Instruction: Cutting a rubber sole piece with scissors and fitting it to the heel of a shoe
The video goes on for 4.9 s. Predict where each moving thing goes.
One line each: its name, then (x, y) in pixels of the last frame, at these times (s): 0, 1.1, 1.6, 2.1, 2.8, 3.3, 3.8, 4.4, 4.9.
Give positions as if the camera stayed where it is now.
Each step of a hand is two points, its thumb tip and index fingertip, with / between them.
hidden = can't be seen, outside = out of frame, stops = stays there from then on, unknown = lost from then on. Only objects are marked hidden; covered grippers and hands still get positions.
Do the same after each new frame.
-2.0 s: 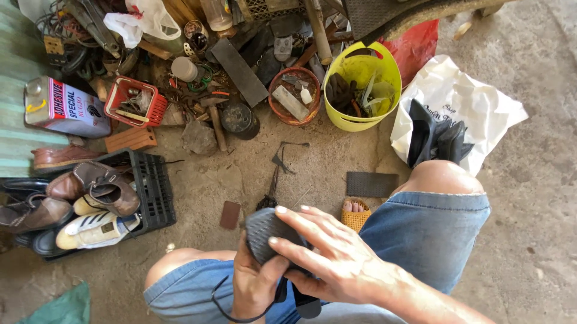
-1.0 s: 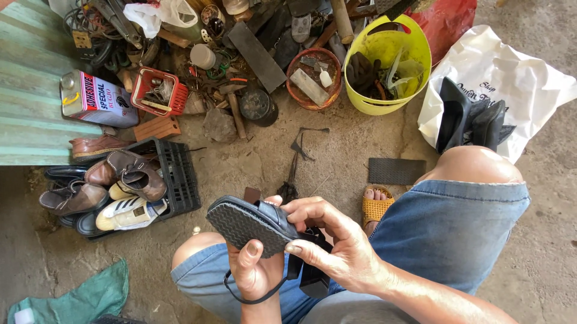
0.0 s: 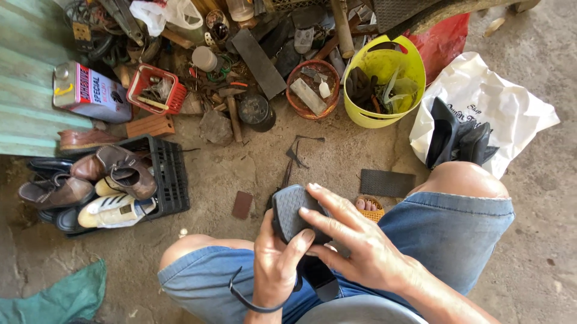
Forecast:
black heeled sandal with ankle strap: (308, 257) (308, 252) (311, 239) (301, 243) (282, 237) (270, 221) (266, 188) (268, 179) (257, 173)
cut textured rubber sole piece: (298, 214) (301, 213) (297, 206) (277, 208) (232, 219) (238, 196) (247, 165) (277, 177) (270, 168)
left hand: (308, 232)/(299, 207) (274, 213)/(295, 200) (270, 205)/(291, 193) (276, 225)/(267, 195) (235, 236)/(246, 204) (250, 208)/(236, 181) (258, 158)/(229, 162) (275, 182)/(271, 171) (267, 177)/(262, 175)
right hand: (312, 250)/(305, 212) (312, 244)/(302, 202) (309, 227)/(295, 196) (295, 222)/(276, 199) (285, 253)/(270, 211) (286, 267)/(298, 261) (458, 291)/(452, 282) (432, 186)/(437, 168) (401, 207)/(403, 176)

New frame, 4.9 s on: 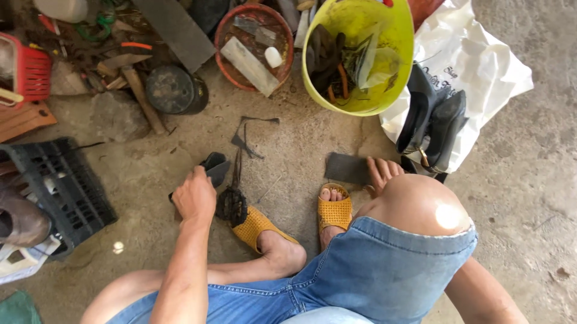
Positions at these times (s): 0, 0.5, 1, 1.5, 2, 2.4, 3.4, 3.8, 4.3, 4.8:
cut textured rubber sole piece: (209, 167) (169, 210) (200, 275) (235, 288) (248, 278) (246, 284) (257, 293) (248, 312) (243, 312) (237, 313)
rectangular dark rubber sheet: (353, 169) (473, 176) (383, 264) (243, 225) (244, 234) (244, 254) (247, 269) (239, 285) outside outside
left hand: (208, 180)/(201, 177) (164, 232)/(170, 227) (190, 313)/(178, 298) outside/(201, 295) (264, 322)/(212, 276) (261, 323)/(201, 267) (266, 316)/(212, 293) (258, 315)/outside outside/(215, 306) outside
right hand: (364, 189)/(367, 157) (454, 207)/(469, 182) (410, 320)/(353, 216) (280, 247)/(245, 221) (285, 255)/(249, 233) (290, 290)/(240, 263) (277, 320)/(242, 281) outside/(251, 302) outside (262, 321)/(229, 308)

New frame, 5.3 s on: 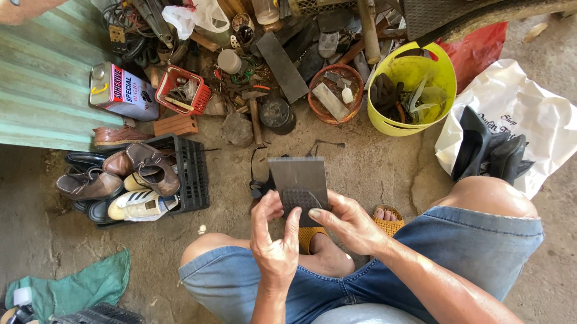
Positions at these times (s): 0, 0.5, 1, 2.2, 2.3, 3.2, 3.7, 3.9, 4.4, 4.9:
cut textured rubber sole piece: (302, 204) hidden hidden (321, 196) (319, 193) (322, 190) (322, 204) (321, 203) (321, 194) (325, 190)
rectangular dark rubber sheet: (299, 186) (301, 190) (290, 197) (312, 175) (313, 172) (318, 169) (314, 182) (313, 182) (317, 175) (323, 169)
left hand: (297, 211)/(274, 195) (290, 217)/(290, 206) (264, 218)/(266, 234) (332, 228)/(326, 206) (335, 226)/(325, 204) (333, 227)/(292, 189) (328, 234)/(312, 184) (326, 233)/(307, 184) (324, 234)/(288, 182) (326, 223)/(290, 193)
right hand: (313, 213)/(301, 200) (325, 189)/(310, 192) (321, 193)/(321, 180) (338, 177)/(318, 175) (334, 182)/(314, 174) (341, 182)/(318, 170) (334, 188)/(309, 180) (331, 190)/(308, 182) (334, 194)/(315, 175) (336, 192)/(320, 176)

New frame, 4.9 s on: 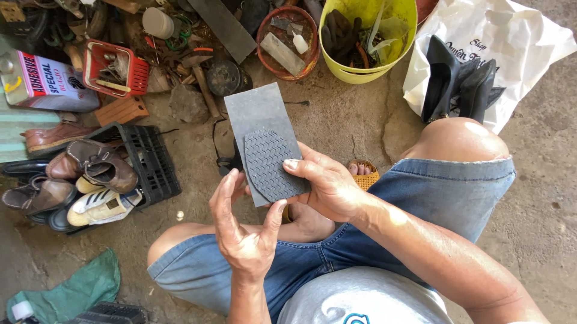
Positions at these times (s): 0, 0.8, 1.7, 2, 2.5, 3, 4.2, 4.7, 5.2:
cut textured rubber sole piece: (274, 166) (267, 178) (307, 117) (293, 124) (279, 124) (282, 136) (277, 174) (277, 175) (280, 162)
rectangular dark rubber sheet: (267, 142) (266, 156) (326, 85) (303, 99) (286, 102) (288, 112) (282, 149) (283, 150) (292, 136)
left hand: (280, 202)/(230, 178) (268, 209)/(274, 198) (282, 151)/(281, 149) (302, 166)/(295, 165) (308, 165)/(304, 157) (270, 130)/(270, 129) (239, 223)/(233, 207) (239, 226)/(235, 208) (246, 226)/(245, 211)
right hand: (286, 165)/(269, 149) (274, 182)/(265, 166) (316, 121)/(322, 113) (295, 125)/(300, 117) (278, 124)/(284, 117) (286, 134)/(292, 126) (286, 179)/(276, 161) (286, 180)/(278, 159) (290, 166)/(286, 147)

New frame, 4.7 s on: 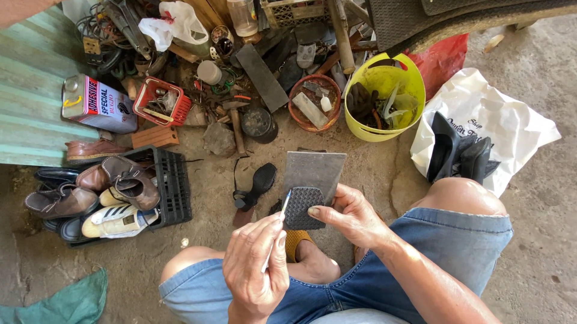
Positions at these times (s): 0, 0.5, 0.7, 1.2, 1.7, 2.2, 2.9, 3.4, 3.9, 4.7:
cut textured rubber sole piece: (304, 208) (307, 197) (311, 192) (317, 186) (316, 189) (301, 208) (294, 211) (296, 209) (294, 206) (297, 202)
rectangular dark rubber sheet: (311, 187) (320, 176) (324, 172) (329, 165) (328, 168) (309, 189) (297, 198) (297, 195) (297, 190) (300, 185)
thin blue-tipped pen: (278, 225) (280, 229) (283, 228) (281, 239) (290, 231) (275, 232) (279, 226) (292, 218) (304, 213) (311, 214)
left hand: (281, 239)/(280, 224) (282, 243)/(283, 230) (286, 244)/(286, 232) (282, 260)/(283, 250) (293, 254)/(293, 238) (278, 247)/(278, 234) (285, 244)/(284, 230) (297, 244)/(296, 229) (307, 243)/(307, 226) (314, 238)/(315, 222)
right hand: (312, 213)/(305, 195) (315, 201)/(313, 185) (317, 198)/(315, 180) (324, 190)/(324, 172) (322, 194)/(323, 176) (309, 213)/(303, 195) (305, 217)/(298, 205) (306, 215)/(302, 204) (307, 216)/(307, 211) (305, 215)/(315, 215)

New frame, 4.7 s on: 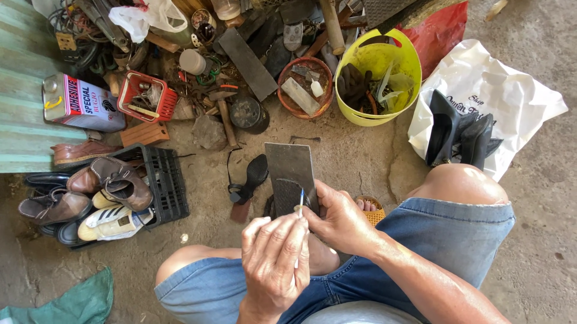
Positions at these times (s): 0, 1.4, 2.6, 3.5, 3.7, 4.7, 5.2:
cut textured rubber sole piece: (289, 196) (312, 175) (313, 174) (311, 176) (310, 176) (310, 178) (306, 181)
rectangular dark rubber sheet: (291, 178) (328, 160) (330, 159) (327, 161) (325, 161) (323, 163) (318, 165)
thin blue-tipped pen: (300, 212) (332, 210) (329, 204) (325, 215) (325, 211) (310, 224) (299, 235)
left hand: (304, 238)/(305, 220) (333, 237)/(336, 220) (329, 228)/(334, 213) (321, 233)/(326, 222) (321, 231)/(326, 220) (309, 238)/(313, 231) (296, 246)/(298, 239)
right hand: (298, 209)/(309, 209) (317, 178)/(317, 170) (318, 178)/(320, 171) (316, 180)/(316, 170) (314, 181)/(316, 173) (315, 182)/(315, 171) (312, 185)/(313, 176)

